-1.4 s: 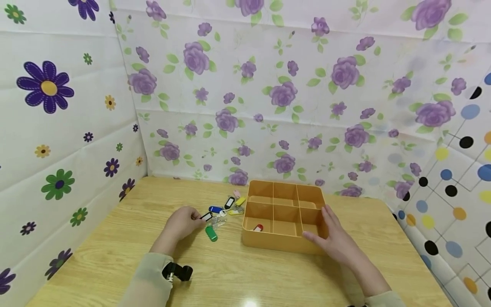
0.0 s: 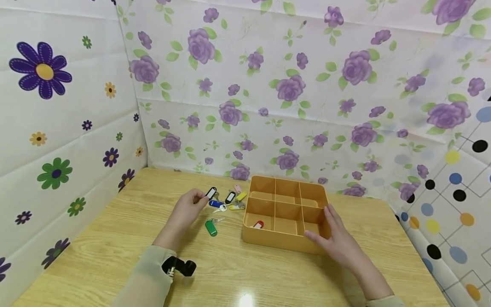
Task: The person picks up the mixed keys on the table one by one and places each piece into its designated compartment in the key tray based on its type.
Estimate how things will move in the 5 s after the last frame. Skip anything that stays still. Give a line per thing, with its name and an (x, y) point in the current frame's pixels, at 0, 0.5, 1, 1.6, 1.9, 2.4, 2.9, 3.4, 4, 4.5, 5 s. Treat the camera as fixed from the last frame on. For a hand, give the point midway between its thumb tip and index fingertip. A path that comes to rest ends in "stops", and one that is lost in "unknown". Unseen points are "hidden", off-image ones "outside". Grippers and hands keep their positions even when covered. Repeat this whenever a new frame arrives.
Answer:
key with black tag: (212, 193) (211, 192) (212, 190) (219, 183) (221, 180) (228, 177) (234, 173) (247, 173) (253, 170) (256, 171) (260, 171)
left hand: (206, 197) (205, 196) (206, 195) (214, 188) (216, 187) (224, 181) (230, 178) (240, 176) (247, 173) (250, 172) (253, 173)

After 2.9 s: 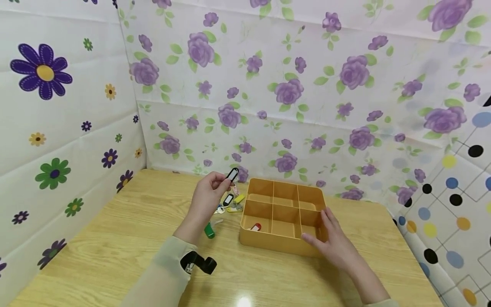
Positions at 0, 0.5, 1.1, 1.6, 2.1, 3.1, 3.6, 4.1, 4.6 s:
key with black tag: (232, 175) (245, 175) (251, 172) (254, 173) (258, 173) (262, 175) (264, 182) hidden hidden
left hand: (228, 180) (238, 178) (245, 175) (248, 175) (251, 175) (255, 175) (256, 177) (244, 171) (229, 178)

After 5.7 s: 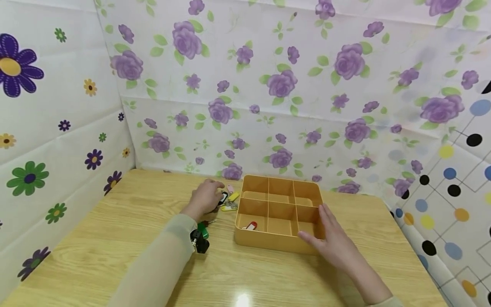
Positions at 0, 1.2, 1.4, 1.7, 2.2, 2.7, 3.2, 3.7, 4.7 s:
key with black tag: (223, 198) (224, 196) (224, 196) (224, 197) (223, 197) (222, 196) (219, 188) (220, 186) (228, 177)
left hand: (221, 189) (224, 193) (224, 193) (221, 196) (219, 197) (217, 198) (216, 188) (218, 182) (224, 176)

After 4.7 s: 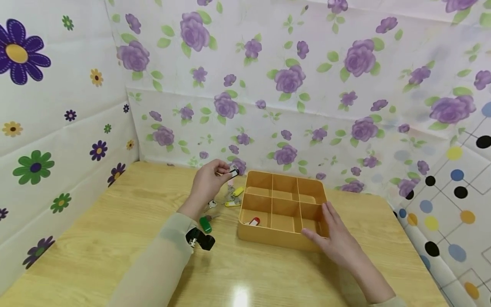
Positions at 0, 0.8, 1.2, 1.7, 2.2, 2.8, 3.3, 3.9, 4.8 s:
key with black tag: (233, 173) (244, 167) (250, 167) (256, 169) (258, 171) hidden hidden hidden hidden
left hand: (229, 172) (239, 167) (243, 167) (250, 168) (251, 171) (254, 172) (251, 169) (244, 170) (222, 179)

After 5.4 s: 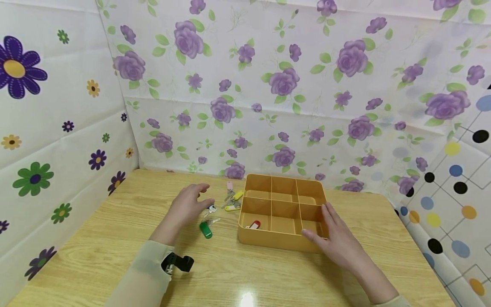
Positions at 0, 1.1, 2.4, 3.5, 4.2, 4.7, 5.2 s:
key with blue tag: (209, 208) (209, 208) (206, 207) (207, 208) (207, 204) (207, 192) (216, 182)
left hand: (210, 190) (206, 201) (202, 207) (200, 211) (201, 210) (203, 197) (210, 188)

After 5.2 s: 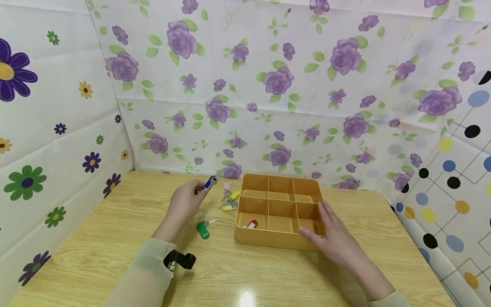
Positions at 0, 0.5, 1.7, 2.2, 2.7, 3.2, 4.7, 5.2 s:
key with blue tag: (210, 182) (218, 175) (253, 177) (268, 180) (274, 182) (277, 183) hidden hidden
left hand: (206, 189) (215, 183) (248, 184) (262, 186) (269, 187) (271, 187) (236, 180) (221, 191)

